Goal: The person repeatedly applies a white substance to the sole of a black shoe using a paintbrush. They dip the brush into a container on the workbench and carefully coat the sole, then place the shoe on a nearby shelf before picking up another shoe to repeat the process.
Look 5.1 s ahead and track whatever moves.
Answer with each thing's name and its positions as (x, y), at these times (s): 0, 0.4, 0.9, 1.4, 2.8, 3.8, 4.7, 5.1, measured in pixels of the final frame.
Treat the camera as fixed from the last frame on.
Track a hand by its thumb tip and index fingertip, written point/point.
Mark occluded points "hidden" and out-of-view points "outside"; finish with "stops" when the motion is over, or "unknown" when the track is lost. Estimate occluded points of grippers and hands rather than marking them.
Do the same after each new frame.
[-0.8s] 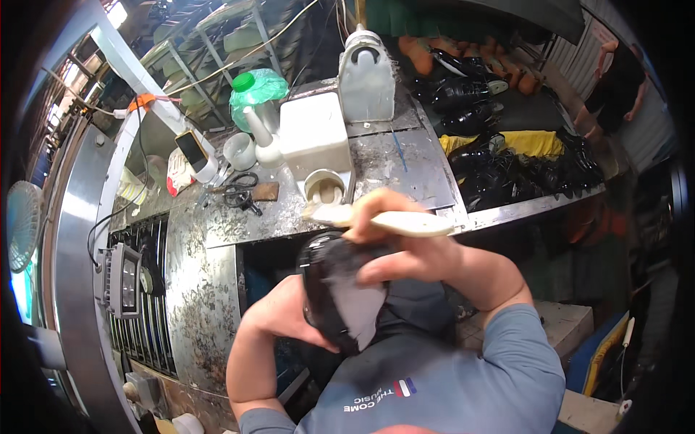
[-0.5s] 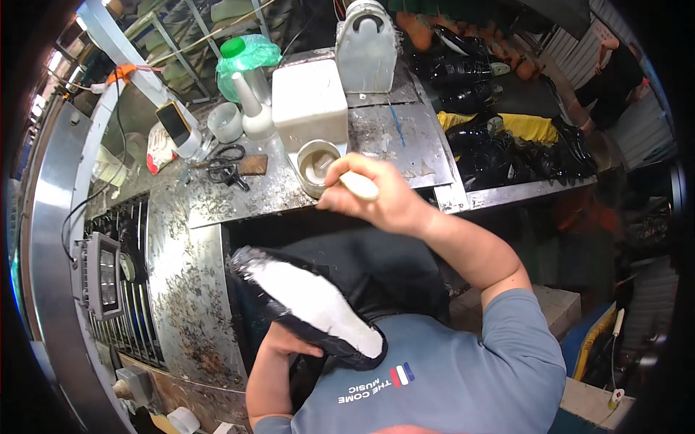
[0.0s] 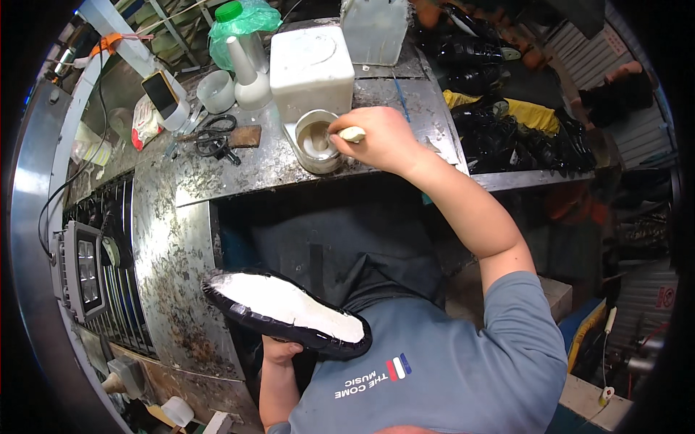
paintbrush with pale wooden handle: (341, 135) (355, 135) (360, 201) (356, 224) (398, 300) (365, 251) (352, 264) (362, 287)
glossy black shoe with white underside: (288, 315) (254, 331) (282, 325) (287, 318) (259, 301) (274, 296) (280, 304) (273, 307)
left hand: (300, 351)/(287, 294) (290, 321)/(256, 279) (261, 335)/(265, 325) (279, 346)/(294, 330) (243, 285)/(207, 254) (320, 358)/(293, 305) (296, 351)/(297, 298) (268, 343)/(277, 295)
right hand: (334, 141)/(336, 133) (342, 139)/(342, 127) (354, 222)/(337, 198) (329, 248)/(321, 227) (389, 320)/(370, 300) (346, 264)/(320, 250) (330, 277)/(325, 266) (343, 300)/(336, 291)

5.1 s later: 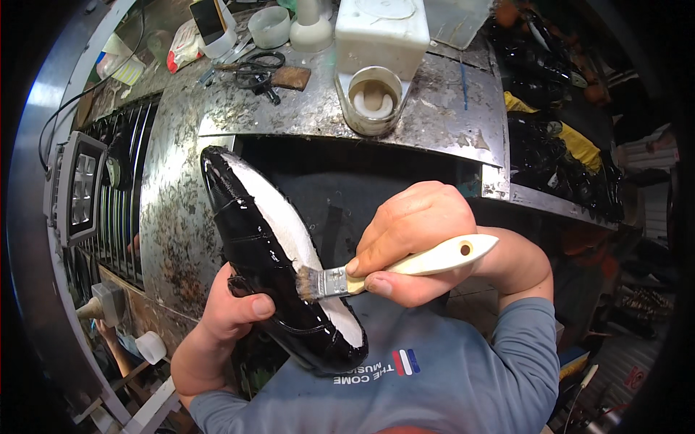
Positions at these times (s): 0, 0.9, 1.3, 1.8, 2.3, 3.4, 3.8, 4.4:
paintbrush with pale wooden handle: (393, 270) (406, 107) (416, 118) (389, 226) (417, 294) (414, 279) (356, 254) (387, 219)
glossy black shoe with white underside: (280, 266) (267, 266) (271, 269) (280, 272) (268, 265) (283, 308) (274, 320) (287, 300)
left hand: (267, 306)/(287, 253) (241, 287)/(264, 247) (247, 292)/(270, 248) (265, 301)/(282, 249) (238, 273)/(263, 239) (263, 238)/(311, 213) (277, 243)/(327, 220) (276, 250)/(329, 228)
right hand: (367, 280)/(363, 268) (398, 109)/(399, 97) (398, 125)/(397, 109) (341, 247)/(339, 216) (379, 311)/(375, 298) (362, 306)/(357, 301) (354, 289)/(345, 284) (368, 252)/(349, 238)

